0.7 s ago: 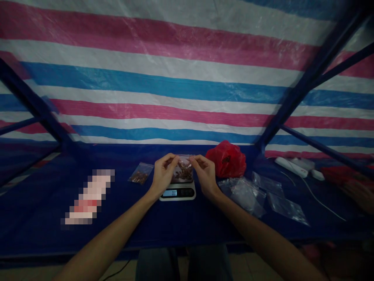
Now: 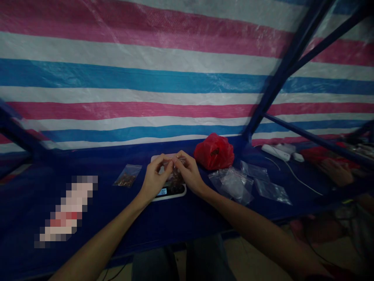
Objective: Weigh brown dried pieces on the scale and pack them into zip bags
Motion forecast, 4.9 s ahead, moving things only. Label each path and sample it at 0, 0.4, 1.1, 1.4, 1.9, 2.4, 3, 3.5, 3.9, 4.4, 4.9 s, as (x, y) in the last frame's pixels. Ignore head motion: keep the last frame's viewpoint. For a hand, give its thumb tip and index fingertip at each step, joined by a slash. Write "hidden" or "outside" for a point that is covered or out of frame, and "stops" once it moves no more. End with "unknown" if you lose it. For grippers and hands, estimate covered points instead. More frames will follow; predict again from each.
clear zip bag: (172, 173) (170, 170) (142, 166) stops
left hand: (173, 161)/(173, 164) (167, 156)/(164, 161) (141, 156)/(139, 146) (145, 154)/(145, 146) (140, 157)/(141, 148) (141, 159)/(142, 148) (141, 159)/(143, 149) stops
right hand: (173, 158)/(174, 163) (172, 157)/(173, 161) (209, 152)/(206, 150) (211, 150)/(204, 149) (218, 142)/(215, 143) (194, 155)/(190, 153) (188, 161)/(184, 161) (216, 149)/(211, 155) (211, 151)/(204, 151) (214, 143)/(211, 142) (190, 159)/(187, 160)

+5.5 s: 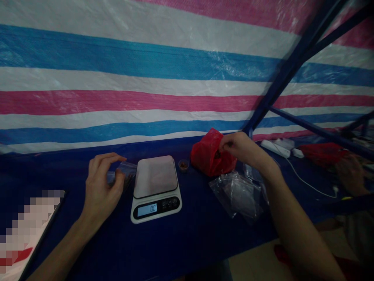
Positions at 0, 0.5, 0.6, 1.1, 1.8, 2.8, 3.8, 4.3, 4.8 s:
right hand: (225, 147)/(218, 153) (211, 153)/(206, 153) (213, 151)/(208, 152) (229, 137)/(227, 134) (184, 163)/(180, 162) (212, 154)/(202, 152) (183, 163)/(178, 164) (224, 142)/(214, 146) (213, 150)/(206, 150)

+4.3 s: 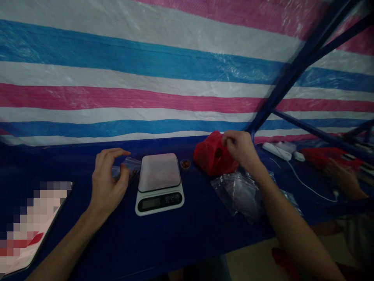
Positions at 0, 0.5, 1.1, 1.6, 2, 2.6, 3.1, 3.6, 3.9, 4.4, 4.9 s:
clear zip bag: hidden hidden hidden hidden hidden hidden (237, 191) (162, 192) (157, 168) (155, 175) (160, 175)
left hand: (124, 164)/(129, 156) (126, 165)/(130, 156) (125, 164)/(131, 156) (124, 164)/(130, 156) (123, 164)/(129, 156) (128, 160)/(136, 156) (113, 161)/(118, 151) (165, 185)/(180, 176) (161, 166)/(165, 156) (156, 168)/(160, 166) (162, 172)/(164, 166)
right hand: (226, 142)/(217, 146) (216, 150)/(208, 150) (185, 161)/(180, 163) (189, 163)/(179, 163) (210, 159)/(197, 164) (249, 181)/(246, 177) (242, 185)/(242, 189) (165, 204)/(157, 198) (186, 164)/(177, 163) (179, 176)/(181, 159) (173, 179)/(176, 164)

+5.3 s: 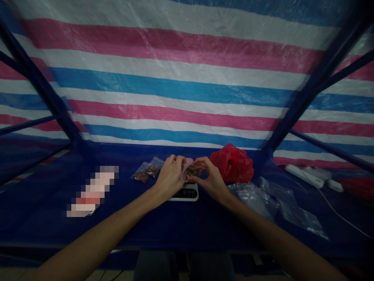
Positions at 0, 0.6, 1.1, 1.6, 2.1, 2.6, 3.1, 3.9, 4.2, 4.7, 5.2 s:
small clear plastic cup: (192, 170) (188, 171) (206, 161) hidden hidden hidden hidden (199, 166) stops
clear zip bag: (185, 173) (182, 177) (175, 170) (186, 179) (191, 176) (190, 180) (191, 180) (153, 165) stops
left hand: (184, 173)/(185, 165) (192, 178)/(192, 167) (182, 155)/(182, 154) (194, 167)/(190, 169) (189, 162)/(187, 165) (195, 167)/(193, 169) (192, 166)/(188, 170) (159, 153)/(157, 156) (152, 154)/(153, 151) (154, 154)/(155, 148) (153, 156)/(156, 148)
right hand: (187, 178)/(192, 164) (191, 176)/(182, 170) (203, 161)/(201, 158) (194, 167)/(196, 176) (199, 163)/(201, 173) (195, 168)/(197, 176) (198, 167)/(200, 177) (221, 164)/(217, 161) (225, 164)/(224, 162) (237, 167)/(227, 167) (233, 167)/(225, 166)

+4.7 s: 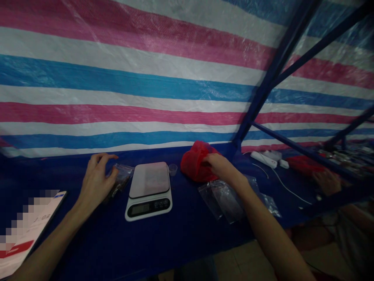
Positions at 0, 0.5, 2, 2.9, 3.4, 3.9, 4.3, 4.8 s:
left hand: (116, 166)/(118, 158) (116, 168)/(119, 158) (113, 168)/(118, 161) (109, 163)/(116, 164) (109, 164)/(115, 164) (112, 165)/(116, 161) (114, 165)/(118, 160) (116, 166)/(119, 159)
right hand: (210, 165)/(201, 165) (206, 165)/(200, 164) (173, 169)/(170, 171) (185, 182)/(185, 182) (204, 149)/(193, 151) (211, 166)/(201, 165) (209, 161)/(205, 162) (178, 162)/(174, 164)

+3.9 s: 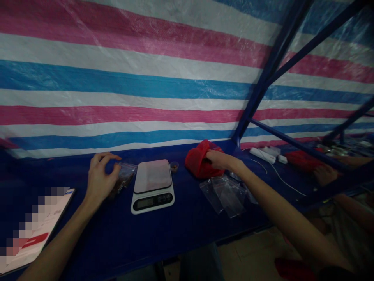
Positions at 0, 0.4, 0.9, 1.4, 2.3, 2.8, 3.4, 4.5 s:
left hand: (117, 163)/(120, 160) (118, 163)/(121, 159) (120, 164)/(123, 157) (121, 164)/(116, 149) (121, 165)/(118, 152) (121, 166)/(119, 153) stops
right hand: (211, 162)/(201, 161) (209, 157)/(205, 159) (179, 158)/(174, 161) (173, 163)/(169, 165) (182, 158)/(177, 159) (208, 164)/(203, 163) (181, 157)/(178, 160) (188, 174)/(186, 174)

